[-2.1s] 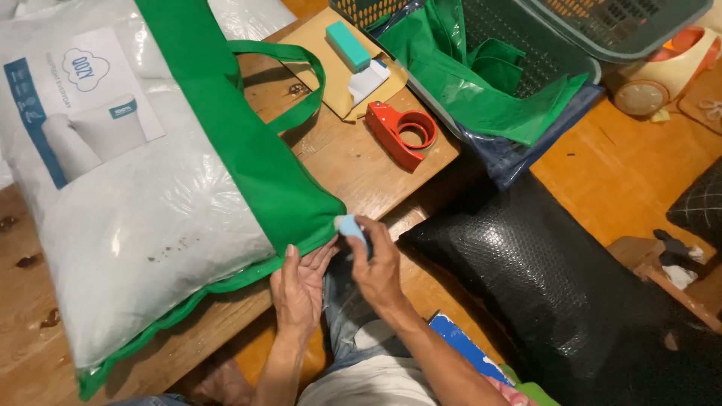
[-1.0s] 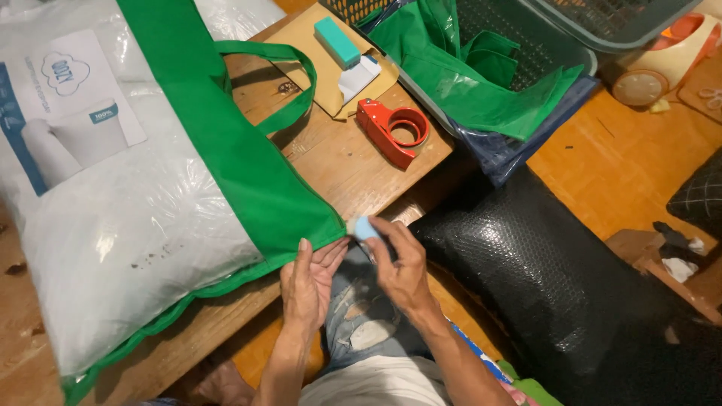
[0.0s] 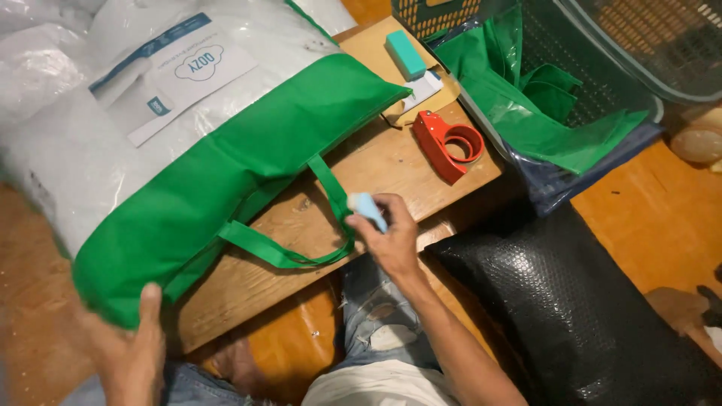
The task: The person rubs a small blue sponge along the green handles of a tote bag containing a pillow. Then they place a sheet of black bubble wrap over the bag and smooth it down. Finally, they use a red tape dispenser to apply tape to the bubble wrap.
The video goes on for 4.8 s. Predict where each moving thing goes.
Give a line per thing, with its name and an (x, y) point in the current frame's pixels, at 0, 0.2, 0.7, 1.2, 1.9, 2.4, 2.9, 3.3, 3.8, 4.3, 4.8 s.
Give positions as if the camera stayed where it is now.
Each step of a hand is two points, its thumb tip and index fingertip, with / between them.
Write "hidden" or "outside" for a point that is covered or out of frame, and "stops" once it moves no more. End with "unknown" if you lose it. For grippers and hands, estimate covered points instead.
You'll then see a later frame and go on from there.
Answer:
pillow in green and clear tote bag: (203, 130) (200, 129) (204, 140) (188, 140) (197, 146) (186, 148) (187, 143) stops
small light blue scrubbing brush: (367, 209) (338, 212) (316, 269) (311, 255) (206, 267) (198, 265) (218, 269) (236, 293) (224, 274) (241, 281) (258, 294)
left hand: (151, 288)/(72, 292) (142, 263)/(72, 261) (198, 255)/(172, 268) (209, 274)/(195, 263) (228, 272)/(214, 257) (231, 268)/(220, 252) (242, 281)/(230, 254) (224, 271)/(233, 259) (202, 282)/(223, 254) (221, 270)/(237, 256) (224, 272)/(239, 258)
right hand: (349, 220)/(367, 200) (340, 223)/(347, 211) (314, 282)/(323, 260) (305, 277)/(318, 249) (214, 268)/(209, 266) (212, 267)/(204, 264) (227, 275)/(221, 270) (249, 296)/(245, 294) (235, 282)/(229, 275) (254, 290)/(246, 282) (269, 303)/(264, 297)

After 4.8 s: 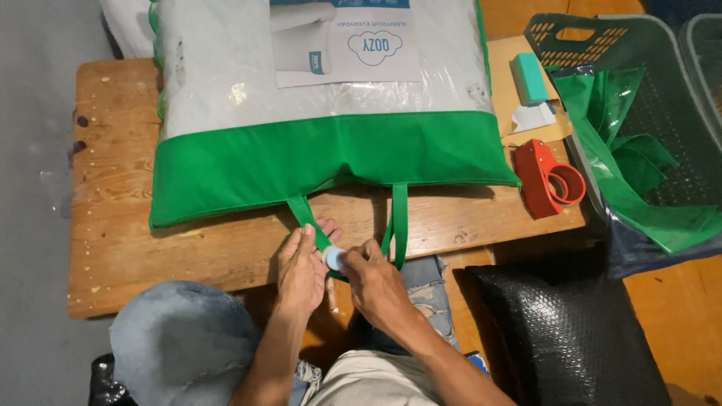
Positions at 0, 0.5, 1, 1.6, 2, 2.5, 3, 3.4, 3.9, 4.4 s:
pillow in green and clear tote bag: (325, 90) (322, 91) (315, 88) (315, 107) (317, 106) (316, 105) (315, 106) (317, 103) (317, 106) (329, 81)
small light blue scrubbing brush: (335, 258) (358, 258) (400, 180) (373, 232) (377, 241) (385, 221) (370, 262) (365, 279) (392, 226) (392, 196)
left hand: (310, 225)/(322, 217) (324, 230)/(334, 232) (353, 281)/(357, 277) (360, 284)/(355, 282) stops
right hand: (343, 270)/(340, 263) (370, 266)/(363, 253) (406, 190)/(406, 179) (383, 238)/(378, 230) (386, 245)/(381, 247) (396, 223)/(396, 228) (382, 269)/(374, 260) (378, 284)/(368, 274) (400, 230)/(396, 224) (408, 203)/(401, 202)

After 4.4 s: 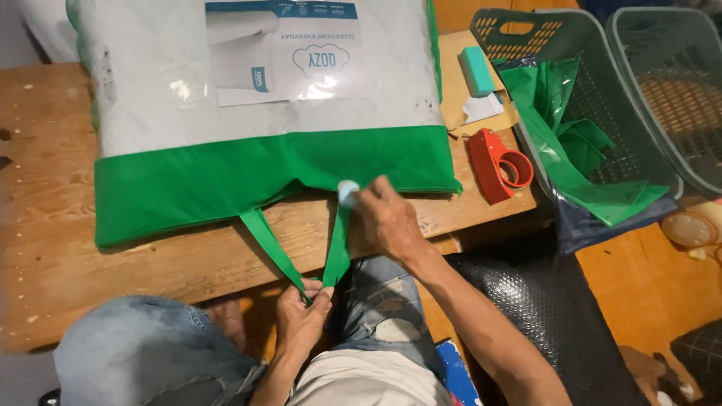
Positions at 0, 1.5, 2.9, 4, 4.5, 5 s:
pillow in green and clear tote bag: (278, 81) (273, 91) stops
small light blue scrubbing brush: (349, 194) (342, 253) (355, 252) (328, 274) (332, 264) (333, 259)
left hand: (328, 288)/(322, 287) (324, 290)/(323, 285) (296, 290)/(293, 276) (292, 293)/(290, 298) (288, 297)/(283, 300) (294, 294)/(291, 293)
right hand: (365, 200)/(358, 199) (352, 261)/(346, 251) (344, 263)/(357, 252) (332, 281)/(329, 272) (339, 270)/(336, 260) (341, 266)/(341, 258)

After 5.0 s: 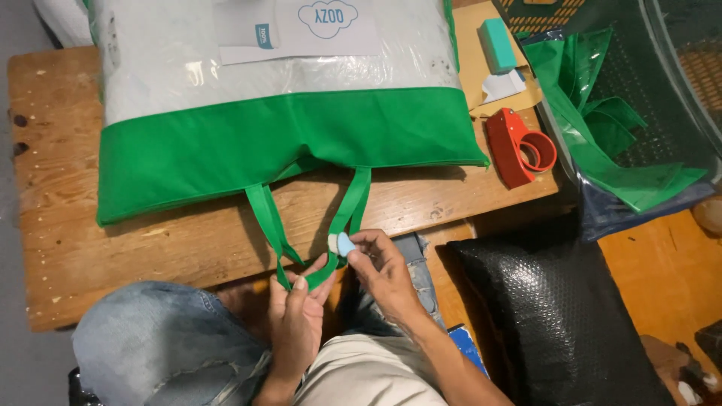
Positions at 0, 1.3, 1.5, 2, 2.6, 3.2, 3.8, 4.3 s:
small light blue scrubbing brush: (343, 244) (340, 273) (320, 292) (343, 276) (359, 263) (303, 290) (295, 279) (279, 259)
left hand: (304, 279)/(301, 278) (290, 271)/(305, 264) (293, 272)/(303, 284) (299, 264)/(313, 264) (291, 267)/(303, 270) (326, 305)/(315, 271) (324, 310)/(294, 262) (322, 305)/(293, 266)
right hand: (351, 252)/(351, 242) (348, 287)/(349, 265) (336, 301)/(329, 287) (353, 289)/(351, 270) (367, 277)/(366, 261) (321, 293)/(305, 285) (307, 284)/(291, 269) (289, 255)/(285, 249)

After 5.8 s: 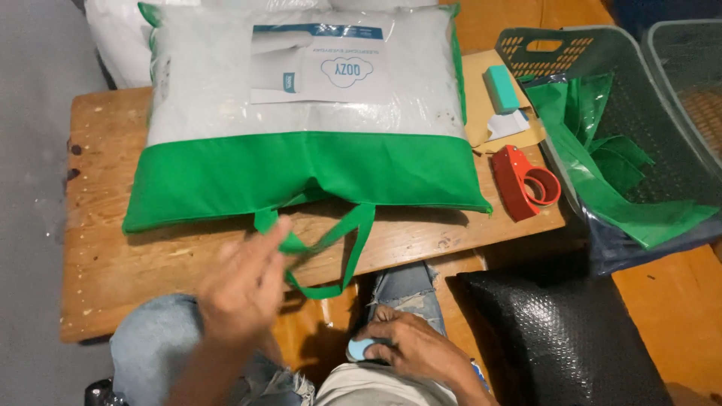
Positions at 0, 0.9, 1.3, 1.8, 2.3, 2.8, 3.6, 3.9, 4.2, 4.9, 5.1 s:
pillow in green and clear tote bag: (307, 115) (306, 101) (302, 102) (297, 103) (288, 101) (292, 102) (289, 104) stops
small light blue scrubbing brush: (361, 350) (411, 160) (282, 199) (297, 191) (259, 152) (262, 114) (265, 156) (266, 188) (270, 92) (281, 75) (271, 138)
left hand: (273, 252)/(281, 228) (301, 84)/(300, 90) (300, 70)/(297, 78) (293, 68)/(292, 78) (269, 61)/(277, 60) (284, 70)/(281, 52) (283, 72)/(280, 55) (282, 74)/(280, 57) (281, 76)/(282, 63) (215, 38)/(282, 63) (215, 39)/(281, 64)
right hand: (366, 356)/(355, 341) (412, 169)/(413, 153) (301, 207)/(283, 201) (313, 198)/(297, 191) (273, 156)/(264, 149) (275, 123)/(265, 114) (279, 166)/(269, 157) (280, 191)/(271, 194) (284, 101)/(273, 95) (297, 90)/(287, 77) (279, 146)/(275, 136)

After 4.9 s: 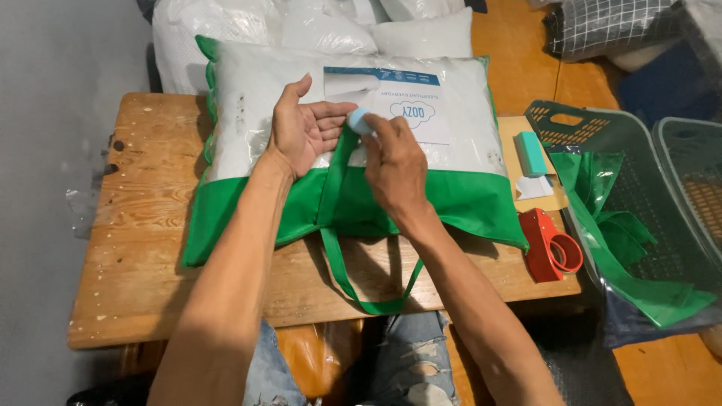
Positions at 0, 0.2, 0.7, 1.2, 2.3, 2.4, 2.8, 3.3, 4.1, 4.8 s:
small light blue scrubbing brush: (360, 121) (335, 175) (328, 185) (326, 216) (393, 169) (371, 146) (408, 190) (389, 168) (429, 218) (405, 182)
left hand: (304, 77)/(353, 106) (306, 79)/(354, 108) (354, 116)/(353, 103) (353, 117)/(351, 105) (346, 119)/(351, 106) (347, 120)/(351, 107) (342, 114)/(345, 103) stops
right hand: (371, 137)/(366, 124) (340, 184)/(338, 174) (340, 195)/(333, 190) (337, 228)/(335, 234) (399, 179)/(398, 169) (378, 155)/(376, 147) (418, 205)/(412, 197) (395, 182)/(392, 173) (433, 232)/(434, 222) (406, 195)/(409, 184)

